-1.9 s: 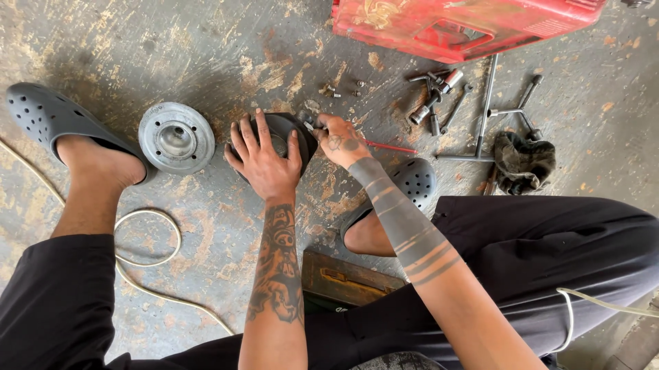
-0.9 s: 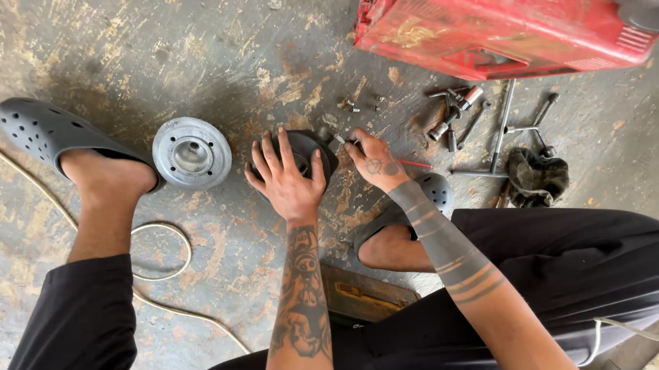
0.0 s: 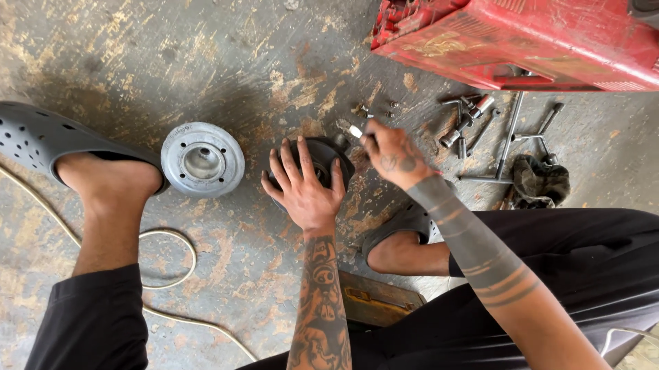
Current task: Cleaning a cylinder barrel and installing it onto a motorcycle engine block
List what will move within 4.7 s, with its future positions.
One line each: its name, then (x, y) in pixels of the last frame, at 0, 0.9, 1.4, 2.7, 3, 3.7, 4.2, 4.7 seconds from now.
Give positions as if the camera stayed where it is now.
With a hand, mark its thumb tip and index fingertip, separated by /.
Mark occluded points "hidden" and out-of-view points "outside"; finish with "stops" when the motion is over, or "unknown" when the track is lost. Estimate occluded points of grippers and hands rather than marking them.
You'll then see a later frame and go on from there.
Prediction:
black finned cylinder barrel: (319, 166) (323, 168) (312, 157) (329, 214) (334, 214) (312, 192) (320, 189) (316, 183)
screwdriver with yellow-black handle: (369, 139) (396, 144) (397, 177) (426, 213) (423, 230) (390, 221) (365, 182) (378, 181)
left hand: (335, 159)/(300, 137) (339, 157)/(303, 136) (334, 147)/(303, 118) (336, 227)/(313, 182) (330, 234)/(327, 196) (318, 213)/(304, 178) (340, 201)/(316, 172) (336, 196)/(307, 166)
right hand: (365, 139)/(364, 139) (383, 143)/(385, 140) (383, 171)/(383, 169) (416, 191)/(412, 188) (411, 198)/(408, 197) (373, 194)/(369, 184) (352, 181)/(351, 172) (364, 177)/(363, 172)

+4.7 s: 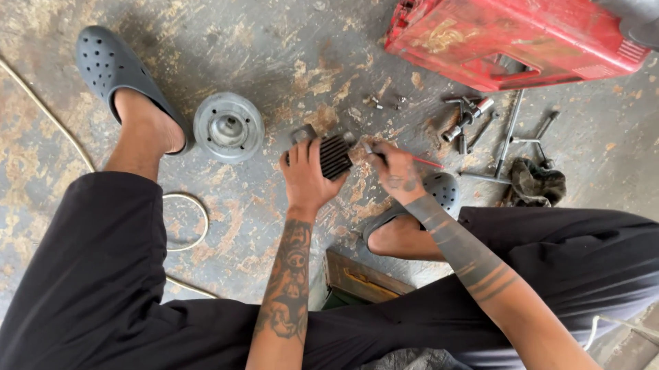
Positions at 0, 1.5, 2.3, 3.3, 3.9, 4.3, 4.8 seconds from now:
black finned cylinder barrel: (327, 156) (332, 162) (313, 171) (318, 172) stops
screwdriver with yellow-black handle: (383, 161) (437, 181) (422, 191) (407, 194) (422, 196) (434, 205) (434, 205)
left hand: (344, 173)/(321, 138) (344, 153)/(310, 126) (310, 183)/(267, 156) (323, 169)/(276, 157) (319, 168)/(284, 153) stops
right hand: (371, 155)/(371, 153) (420, 173)/(418, 171) (403, 180)/(403, 173) (395, 187)/(396, 185) (398, 172)/(398, 165) (338, 189)/(333, 181) (343, 196)/(336, 184)

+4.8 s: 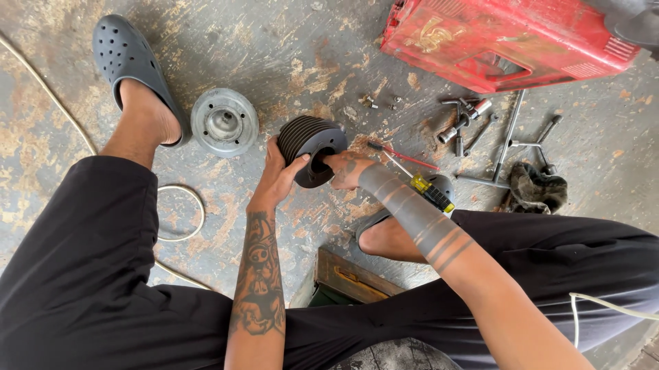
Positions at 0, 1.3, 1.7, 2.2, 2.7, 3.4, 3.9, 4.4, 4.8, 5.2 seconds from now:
black finned cylinder barrel: (312, 150) (318, 150) (313, 157) (328, 144) (327, 123) (307, 118) stops
screwdriver with yellow-black handle: (422, 186) (422, 186) (422, 186) hidden hidden (421, 199) (476, 195) (477, 204) (476, 221) (455, 239)
left hand: (310, 152)/(279, 135) (318, 152)/(285, 134) (315, 171)/(291, 140) (325, 141)/(297, 123) (310, 95)/(300, 92) (290, 105)/(274, 88) (356, 350)/(350, 312) outside outside (182, 166)/(170, 141)
right hand: (336, 181)/(330, 171) (333, 152)/(347, 104) (327, 169)/(329, 130) (339, 148)/(348, 117) (330, 125)/(348, 115) (403, 186)/(406, 172) (457, 176)/(448, 172) (442, 172)/(443, 168) (437, 173)/(438, 165) (397, 189)/(404, 174)

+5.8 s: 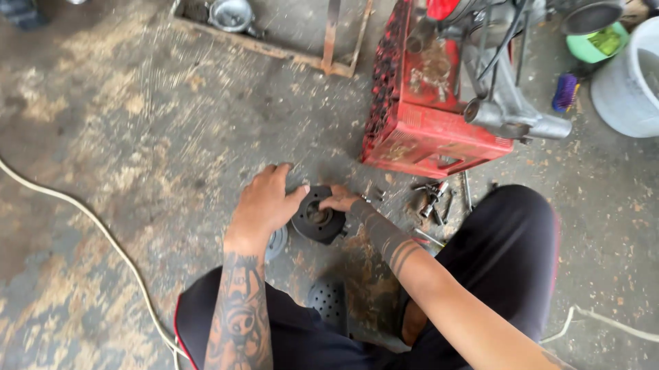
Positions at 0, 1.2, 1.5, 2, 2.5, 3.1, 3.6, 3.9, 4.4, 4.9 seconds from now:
black finned cylinder barrel: (319, 214) (448, 161) (501, 144) (467, 141) (464, 157) (459, 169) (459, 176) (458, 175) (443, 185) (438, 185)
left hand: (303, 187)/(287, 171) (419, 144)/(402, 146) (557, 172)/(483, 119) (458, 176)/(446, 118) (454, 191)/(444, 123) (444, 188)/(448, 122) (449, 193)/(448, 128) (447, 191)/(447, 127) (441, 177)/(439, 129) (438, 181)/(435, 131)
right hand: (309, 205)/(320, 186) (461, 180)/(483, 128) (504, 170)/(530, 130) (490, 175)/(551, 103) (475, 175)/(523, 129) (478, 179)/(530, 138) (501, 170)/(523, 150) (504, 167)/(527, 147) (497, 181)/(498, 165) (488, 178)/(493, 165)

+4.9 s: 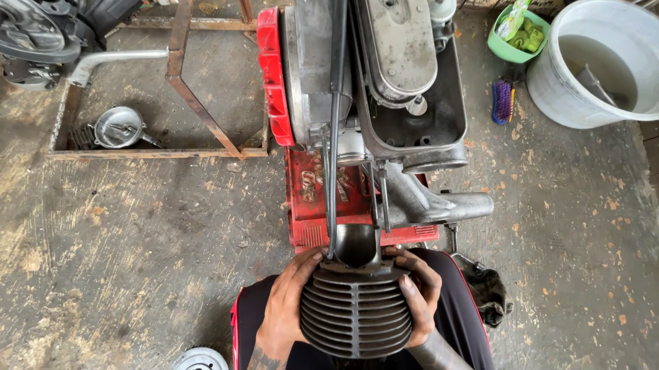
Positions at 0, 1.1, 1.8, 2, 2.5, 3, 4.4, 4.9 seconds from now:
black finned cylinder barrel: (355, 301) (362, 292) (372, 297) (369, 298) (370, 287) (377, 286) (357, 247) (356, 244)
left hand: (342, 316)/(321, 257) (355, 320)/(315, 248) (340, 305)/(324, 257) (330, 293)/(321, 261) (321, 276)/(317, 256) (327, 282)/(325, 270) (324, 273)/(326, 264) (322, 268)/(325, 259)
right hand: (401, 285)/(404, 262) (397, 274)/(408, 253) (431, 280)/(426, 257) (429, 290)/(420, 262) (440, 297)/(420, 264) (452, 303)/(424, 272) unknown

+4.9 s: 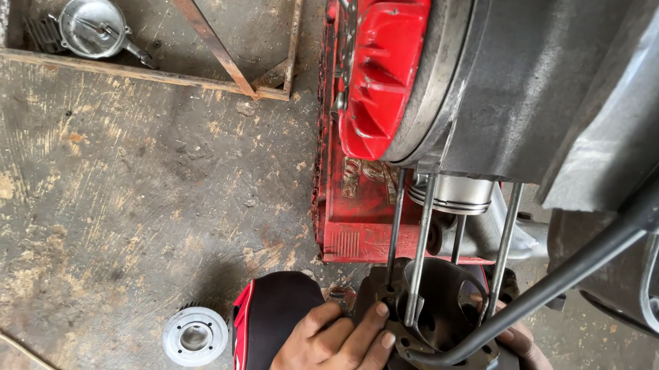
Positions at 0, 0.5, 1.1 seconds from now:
black finned cylinder barrel: (438, 319) (439, 321) (447, 334)
left hand: (379, 329)/(391, 328) (386, 331)/(394, 333) (393, 343)/(404, 339)

